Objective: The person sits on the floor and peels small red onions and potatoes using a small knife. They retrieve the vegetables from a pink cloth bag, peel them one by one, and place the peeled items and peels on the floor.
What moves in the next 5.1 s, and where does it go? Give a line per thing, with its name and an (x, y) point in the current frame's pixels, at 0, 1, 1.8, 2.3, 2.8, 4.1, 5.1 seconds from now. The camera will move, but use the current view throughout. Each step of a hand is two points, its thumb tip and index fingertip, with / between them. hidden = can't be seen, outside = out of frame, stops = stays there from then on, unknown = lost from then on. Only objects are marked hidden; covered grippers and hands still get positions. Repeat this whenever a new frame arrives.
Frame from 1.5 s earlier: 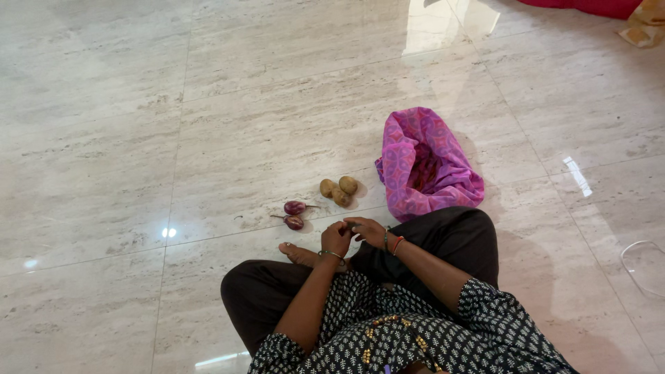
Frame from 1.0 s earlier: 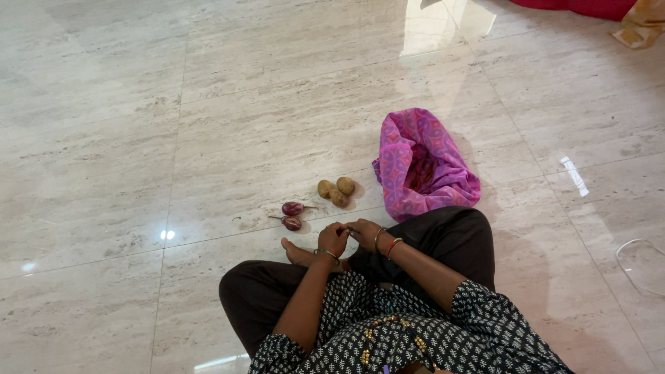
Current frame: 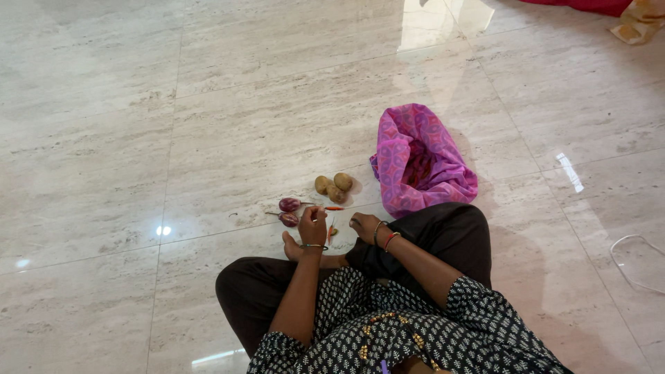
small blue-handled knife: hidden (375, 210) hidden hidden (382, 215) (364, 216) (358, 224)
curved red chili: (334, 209) hidden hidden hidden (324, 226) stops
greenish-orange chili: hidden hidden hidden hidden (370, 200) (349, 217) (347, 225)
left hand: (321, 209)/(321, 211) (330, 226)/(328, 227) (336, 227)/(335, 218) (339, 210)/(334, 201) (361, 225)/(357, 204) (344, 229)/(348, 230) (349, 226)/(348, 229)
right hand: (351, 223)/(353, 222) (377, 206)/(369, 204) (416, 180)/(414, 176) (407, 170)/(413, 172) (374, 202)/(379, 206) (357, 213)/(359, 213) (352, 221)/(352, 220)

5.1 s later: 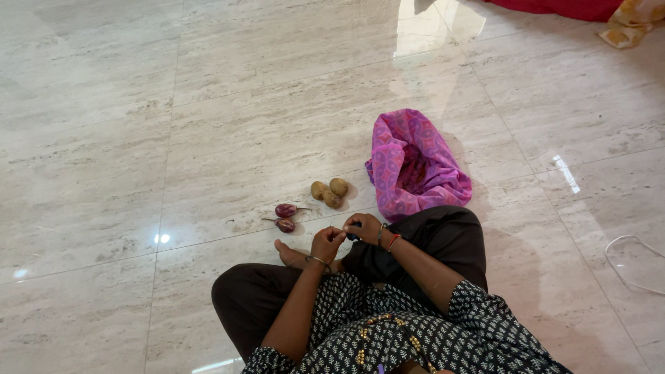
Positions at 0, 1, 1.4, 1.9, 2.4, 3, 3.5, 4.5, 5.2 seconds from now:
small blue-handled knife: (353, 232) (355, 224) (354, 234) (351, 231) (341, 238) (341, 239) (351, 217) hidden (360, 220)
greenish-orange chili: (342, 233) (340, 230) (343, 232) (339, 235) (332, 229) (324, 222) (316, 215) hidden hidden
left hand: (344, 233)/(343, 237) (345, 232)/(339, 231) (346, 236)/(344, 235) (342, 234)/(338, 231) (338, 229)/(337, 232) (312, 217)/(311, 221) (307, 206)/(304, 208) (348, 233)/(347, 213) (348, 217)/(346, 210)
right hand: (346, 229)/(347, 227) (352, 225)/(350, 216) (348, 231)/(345, 229) (350, 219)/(343, 219) (344, 237)/(337, 223) (341, 235)/(343, 233) (356, 212)/(351, 209) (341, 233)/(337, 228) (353, 210)/(351, 208)

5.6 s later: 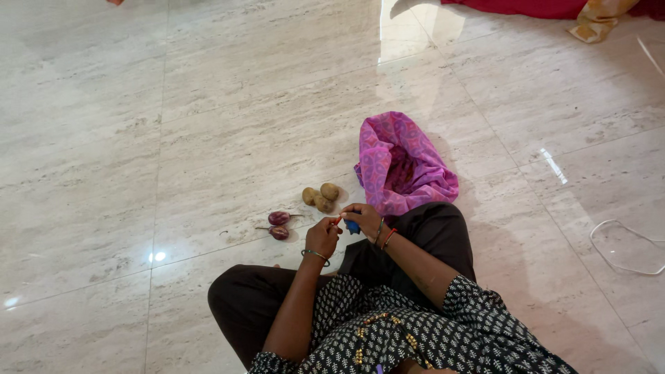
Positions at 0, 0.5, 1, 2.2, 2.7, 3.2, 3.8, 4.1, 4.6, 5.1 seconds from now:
small orange-red chili: (336, 220) (330, 226) hidden hidden hidden hidden (317, 248) stops
green chili: hidden hidden hidden hidden hidden hidden hidden hidden (347, 214) (339, 226)
left hand: (335, 225)/(337, 221) (331, 227)/(331, 225) (335, 231)/(332, 230) (328, 240)/(316, 236) (348, 243)/(337, 236) (356, 242)/(348, 235) (357, 246)/(353, 238) (356, 244)/(352, 237) (343, 221)/(347, 216) (339, 229)/(335, 226)
right hand: (343, 213)/(340, 213) (341, 216)/(336, 214) (336, 233)/(336, 233) (397, 182)/(393, 170) (391, 175)/(390, 162) (381, 181)/(387, 169) (381, 180)/(383, 173) (390, 167)/(393, 164) (353, 212)/(347, 204) (345, 221)/(341, 208)

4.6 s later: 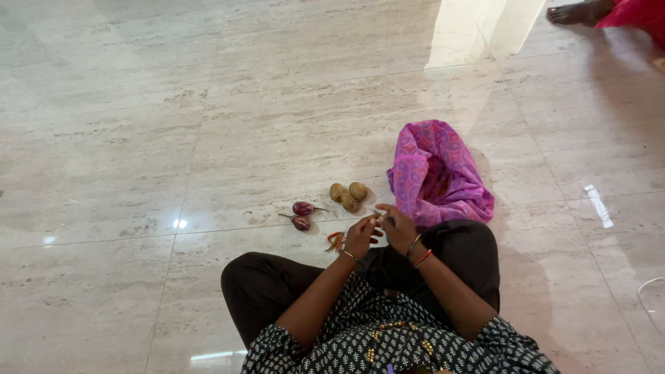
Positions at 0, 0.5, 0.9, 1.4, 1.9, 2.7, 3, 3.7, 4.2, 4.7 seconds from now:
small blue-handled knife: (388, 219) (385, 224) (387, 229) (390, 233) (391, 229) hidden hidden hidden (422, 202) hidden
green chili: (378, 215) (370, 225) (368, 228) (371, 229) (362, 220) hidden hidden (351, 221) (343, 235) hidden
left hand: (373, 221)/(378, 217) (369, 229)/(366, 226) (369, 233)/(366, 236) (365, 229)/(363, 237) (357, 224)/(357, 224) (365, 230)/(361, 230) (363, 228)/(359, 229) (341, 213)/(340, 215) (339, 220)/(341, 218) (347, 241)/(341, 239)
right hand: (385, 214)/(381, 205) (377, 222)/(375, 209) (368, 227)/(375, 232) (379, 217)/(385, 226) (384, 210)/(385, 215) (364, 233)/(368, 233) (363, 235)/(365, 235) (358, 236)/(367, 238) (421, 200)/(416, 195) (445, 178)/(444, 179)

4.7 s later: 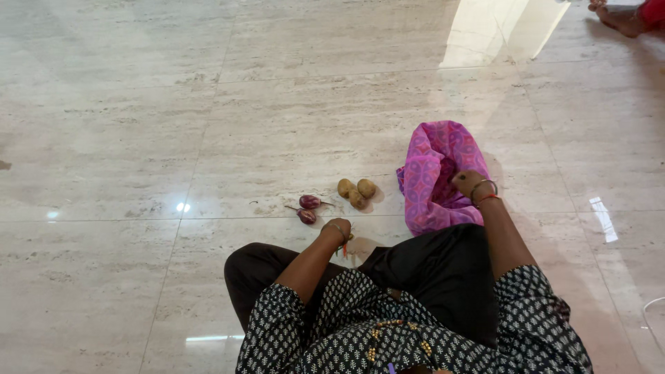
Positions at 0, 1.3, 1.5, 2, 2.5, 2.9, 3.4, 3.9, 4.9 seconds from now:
small blue-handled knife: hidden hidden hidden hidden (394, 231) (371, 238) (372, 238) stops
yellow-orange chili: hidden hidden hidden (445, 182) (376, 221) (358, 236) (360, 231) (366, 229) (360, 230)
left hand: (350, 237)/(344, 234) (368, 239)/(362, 231) (368, 240)/(362, 232) (374, 225)/(370, 221) (373, 218)/(373, 216) (365, 239)/(364, 235) (361, 230)/(360, 225) (366, 230)/(363, 229) (361, 227)/(361, 229)
right hand: (454, 179)/(452, 181) (442, 192)/(442, 190) (440, 192)/(441, 192) (443, 178)/(441, 183) (386, 222)/(386, 222) (371, 227)/(364, 224) (365, 238)/(361, 234) (371, 225)/(366, 223) (365, 231)/(364, 230)

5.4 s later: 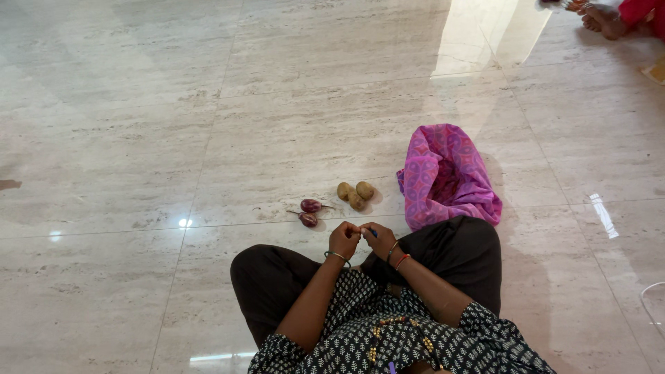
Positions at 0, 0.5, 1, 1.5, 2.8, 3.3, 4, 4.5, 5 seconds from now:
left hand: (360, 230)/(357, 231) (363, 231)/(359, 236) (359, 229)/(361, 237) (358, 226)/(359, 240) (360, 227)/(355, 227) (360, 229)/(353, 238) (356, 229)/(352, 235) (349, 227)/(349, 231) (347, 225)/(346, 225)

